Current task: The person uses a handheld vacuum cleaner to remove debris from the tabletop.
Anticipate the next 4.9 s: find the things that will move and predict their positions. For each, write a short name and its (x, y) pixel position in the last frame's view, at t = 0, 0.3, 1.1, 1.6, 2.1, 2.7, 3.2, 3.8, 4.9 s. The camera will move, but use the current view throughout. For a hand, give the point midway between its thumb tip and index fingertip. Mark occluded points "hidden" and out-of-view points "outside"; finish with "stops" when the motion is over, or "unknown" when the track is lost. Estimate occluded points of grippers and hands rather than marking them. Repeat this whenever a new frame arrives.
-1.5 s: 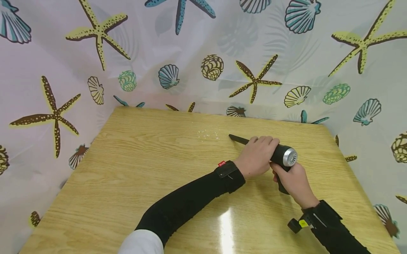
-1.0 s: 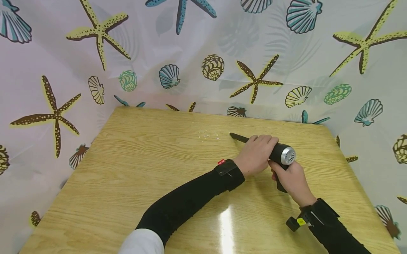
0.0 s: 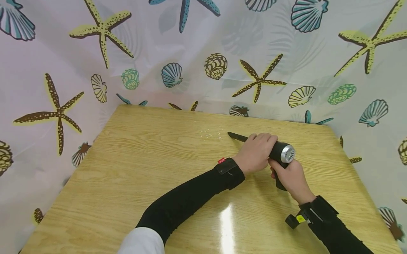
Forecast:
black handheld vacuum cleaner: (277, 150) (277, 151) (274, 152) (273, 150) (270, 149) (266, 147) (269, 147) (268, 146) (265, 148)
left hand: (271, 147) (269, 148) (265, 149) (263, 149) (261, 147) (258, 145) (262, 145) (261, 143) (256, 146)
right hand: (268, 157) (269, 158) (266, 159) (264, 158) (261, 156) (258, 155) (261, 154) (261, 152) (257, 154)

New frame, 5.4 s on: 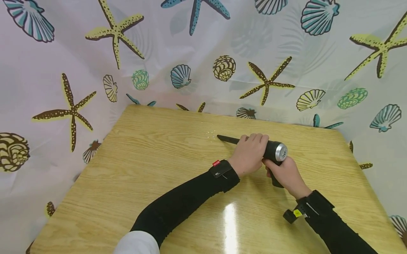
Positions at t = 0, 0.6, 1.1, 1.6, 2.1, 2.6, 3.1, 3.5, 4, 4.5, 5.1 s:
black handheld vacuum cleaner: (270, 150) (268, 150) (267, 151) (263, 150) (260, 149) (257, 147) (256, 146) (255, 145) (263, 148) (263, 146) (259, 143)
left hand: (261, 147) (260, 148) (257, 149) (254, 149) (251, 147) (249, 145) (248, 144) (248, 143) (256, 145) (256, 143) (254, 141)
right hand: (262, 156) (261, 155) (259, 157) (255, 156) (252, 154) (250, 153) (249, 151) (248, 151) (256, 153) (256, 151) (252, 149)

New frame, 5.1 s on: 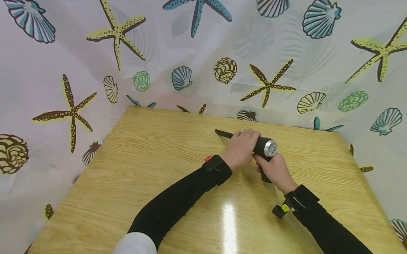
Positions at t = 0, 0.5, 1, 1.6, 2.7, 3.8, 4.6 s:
black handheld vacuum cleaner: (260, 145) (256, 141) (253, 138) (248, 136) (251, 139) (272, 153) (260, 174)
left hand: (255, 143) (252, 139) (248, 137) (242, 134) (246, 138) (264, 148) (256, 166)
right hand: (253, 151) (250, 147) (248, 145) (242, 143) (245, 147) (272, 160) (268, 177)

